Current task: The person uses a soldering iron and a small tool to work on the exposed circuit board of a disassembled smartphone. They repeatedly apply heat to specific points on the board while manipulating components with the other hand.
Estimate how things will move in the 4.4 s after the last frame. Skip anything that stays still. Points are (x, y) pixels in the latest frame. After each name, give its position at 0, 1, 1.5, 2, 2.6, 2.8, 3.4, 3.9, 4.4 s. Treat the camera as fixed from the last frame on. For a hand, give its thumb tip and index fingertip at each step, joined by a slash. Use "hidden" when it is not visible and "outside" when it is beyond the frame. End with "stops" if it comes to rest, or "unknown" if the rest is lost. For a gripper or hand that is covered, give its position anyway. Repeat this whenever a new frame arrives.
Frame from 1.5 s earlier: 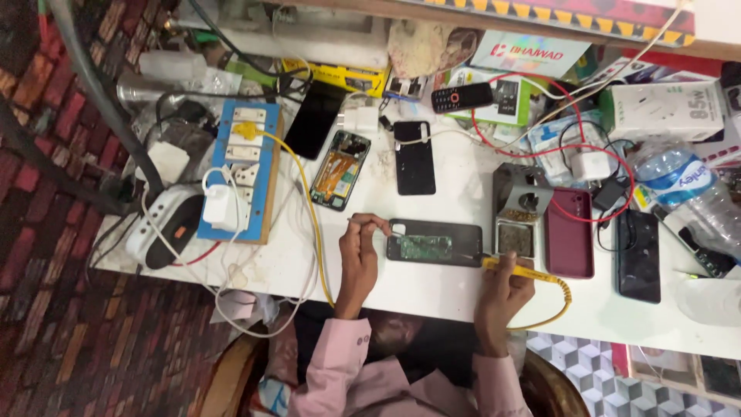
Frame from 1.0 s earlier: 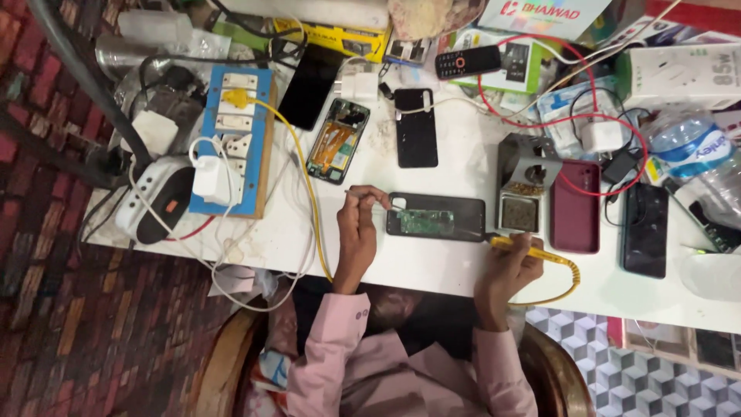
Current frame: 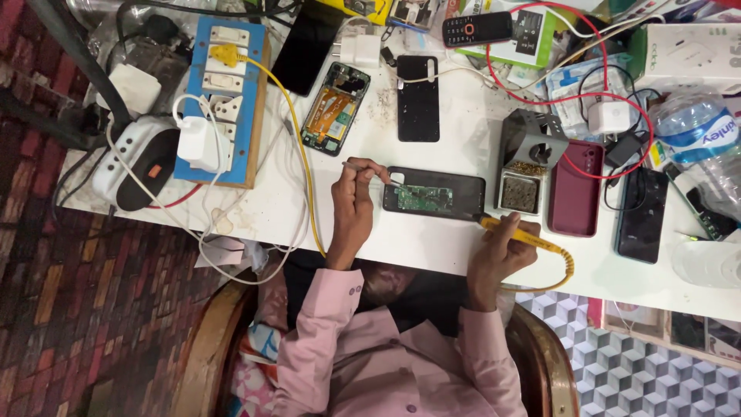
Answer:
right hand: (517, 216)/(503, 226) (519, 213)/(501, 225) (520, 215)/(500, 223) (515, 213)/(499, 219) (518, 214)/(501, 228) (515, 214)/(498, 228) (517, 215)/(498, 226) (513, 211)/(496, 223) (531, 223)/(520, 225)

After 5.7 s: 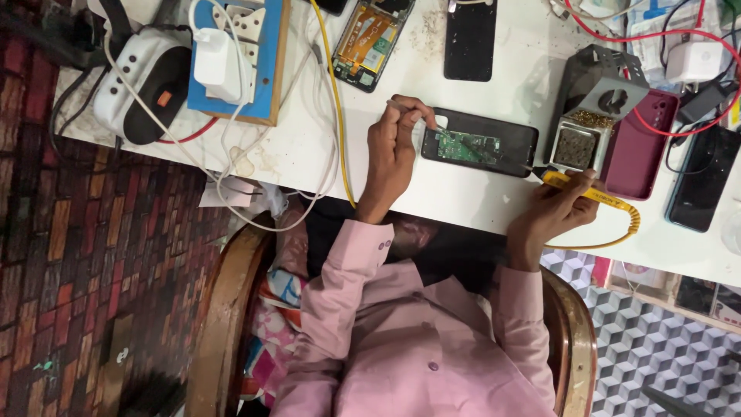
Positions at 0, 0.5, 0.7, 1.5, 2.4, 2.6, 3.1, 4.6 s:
yellow soldering iron: (556, 178) (556, 178) (555, 180) (560, 186) (554, 189) (556, 194) (554, 185) (554, 187)
right hand: (592, 175)/(572, 182) (596, 173)/(565, 187) (597, 176)/(567, 187) (599, 193)/(573, 189) (591, 191)/(574, 189) (598, 196)/(585, 194) (595, 185)/(574, 191) (591, 186)/(574, 188)

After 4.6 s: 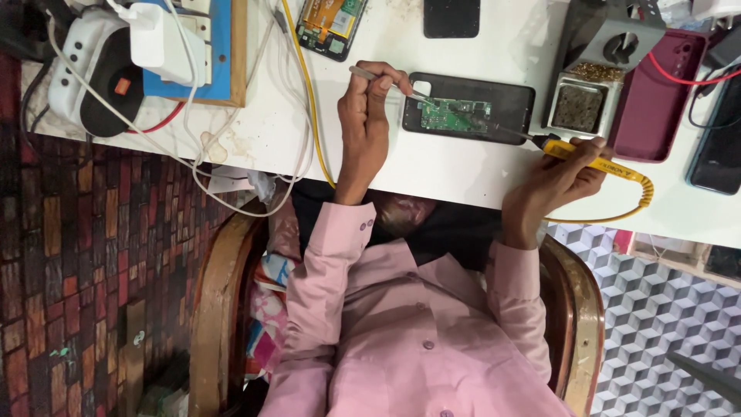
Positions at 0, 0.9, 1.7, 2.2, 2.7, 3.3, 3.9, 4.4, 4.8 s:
yellow soldering iron: (557, 148) (562, 153) (556, 144) (555, 145) (554, 146) (568, 152) (609, 163) stops
metal tweezers: (391, 86) (390, 84) (391, 84) (392, 83) (393, 84) (373, 81) (433, 98) (447, 104) (456, 111)
left hand: (386, 74)/(399, 80) (383, 71)/(397, 77) (385, 72)/(398, 77) (386, 72)/(399, 77) (387, 71)/(400, 77) (358, 66)/(374, 66) (446, 109)/(442, 92) (442, 107)/(442, 109) (435, 110)/(444, 111)
right hand: (600, 145)/(581, 148) (604, 152)/(582, 153) (600, 141)/(577, 146) (596, 142)/(579, 143) (597, 142)/(572, 148) (614, 157)/(585, 154) (647, 174)/(604, 174) stops

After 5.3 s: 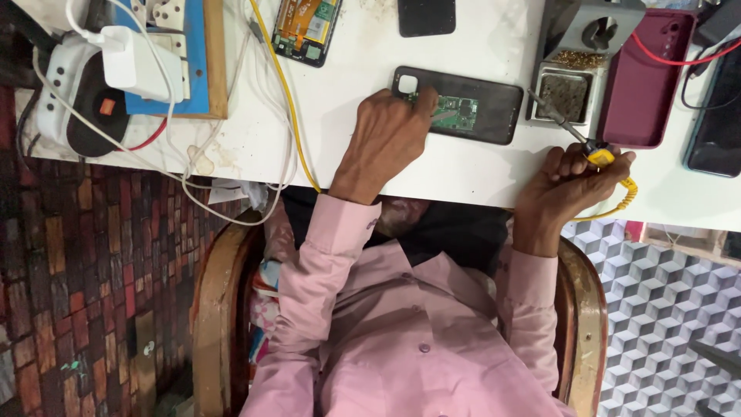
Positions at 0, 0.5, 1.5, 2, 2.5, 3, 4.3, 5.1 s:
yellow soldering iron: (599, 155) (600, 156) (604, 153) (605, 158) (610, 156) (605, 153) (549, 130) (545, 129)
metal tweezers: (440, 115) (393, 113) (405, 97) (442, 88) (453, 80) (424, 67) (375, 102) (364, 84)
green circuit board: (446, 112) (449, 113) (451, 107) (458, 105) (455, 94) (446, 92) (425, 94) (421, 92)
black phone case: (456, 105) (456, 105) (456, 105) (461, 99) (459, 90) (454, 86) (446, 94) (447, 94)
left hand: (421, 106)/(425, 105) (414, 99)/(409, 88) (426, 104)/(424, 96) (449, 99)/(438, 80) (434, 103)/(435, 82) (428, 88)/(420, 77) (415, 92)/(411, 94) (398, 65)/(393, 67)
right hand: (636, 165)/(598, 162) (639, 164)/(601, 162) (643, 158)/(607, 158) (648, 155)/(612, 154) (650, 156)/(618, 152) (645, 151)/(615, 148) (585, 124)/(565, 133) (578, 120)/(563, 133)

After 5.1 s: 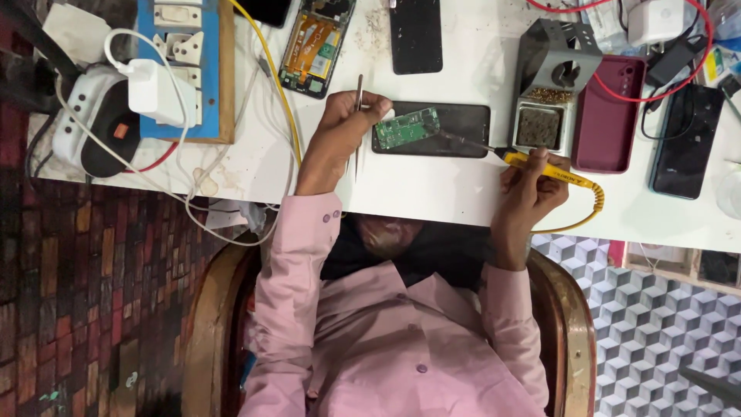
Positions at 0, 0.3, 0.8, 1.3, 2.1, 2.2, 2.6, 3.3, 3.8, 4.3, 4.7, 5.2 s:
yellow soldering iron: (516, 159) (517, 159) (516, 161) (516, 161) (521, 160) (520, 161) (524, 168) (529, 164) (536, 163) (541, 168) (550, 171) (552, 168)
metal tweezers: (358, 120) (350, 120) (349, 147) (367, 119) (352, 132) (355, 137) (369, 126) (354, 106) (355, 114) (358, 94) (411, 110) (408, 119)
green circuit board: (408, 127) (408, 126) (408, 134) (407, 133) (410, 130) (408, 130) (416, 130) (416, 127) (421, 126) (431, 123) (434, 120) (420, 125)
left hand: (387, 105)/(383, 106) (380, 103)/(380, 108) (379, 135)/(378, 138) (394, 122)/(391, 122) (384, 138)/(367, 124) (386, 142)/(369, 126) (389, 132)/(372, 125) (348, 94)/(354, 73) (349, 96)/(355, 80) (366, 76)/(382, 72) (429, 137)/(421, 96) (402, 145)/(395, 119)
right hand: (543, 150)/(532, 162) (543, 151)/(533, 163) (546, 152)/(536, 159) (544, 154)/(532, 160) (548, 152)/(536, 164) (552, 154)/(538, 163) (558, 161)/(544, 169) (559, 159)/(543, 165) (569, 158)/(551, 164) (573, 166)/(553, 170) (582, 169)/(561, 173) (584, 168)/(567, 173)

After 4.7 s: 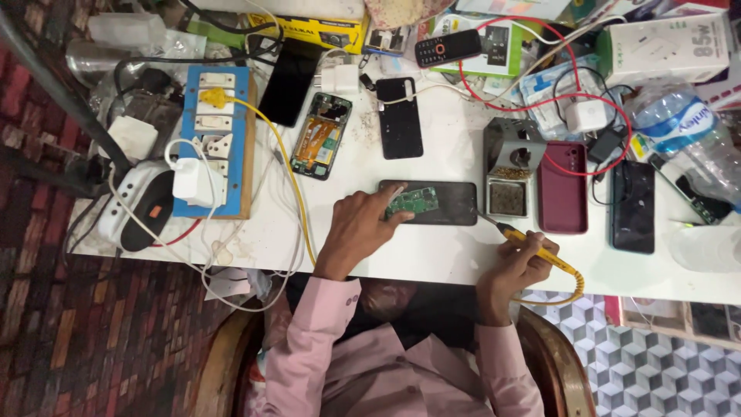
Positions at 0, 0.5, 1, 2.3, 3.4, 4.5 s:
yellow soldering iron: (516, 237) (518, 235) (518, 239) (510, 245) (495, 235) (503, 235)
metal tweezers: (394, 195) (392, 201) (389, 197) (357, 193) (369, 191) (376, 196)
left hand: (411, 215)/(402, 183) (389, 222)/(382, 202) (392, 224)/(380, 198) (332, 168)/(334, 158) (354, 173)/(356, 152) (361, 184)/(352, 157)
right hand: (542, 235)/(526, 239) (543, 234)/(532, 239) (542, 237)/(530, 242) (534, 239)/(523, 243) (522, 225)/(509, 236) (529, 230)/(515, 234)

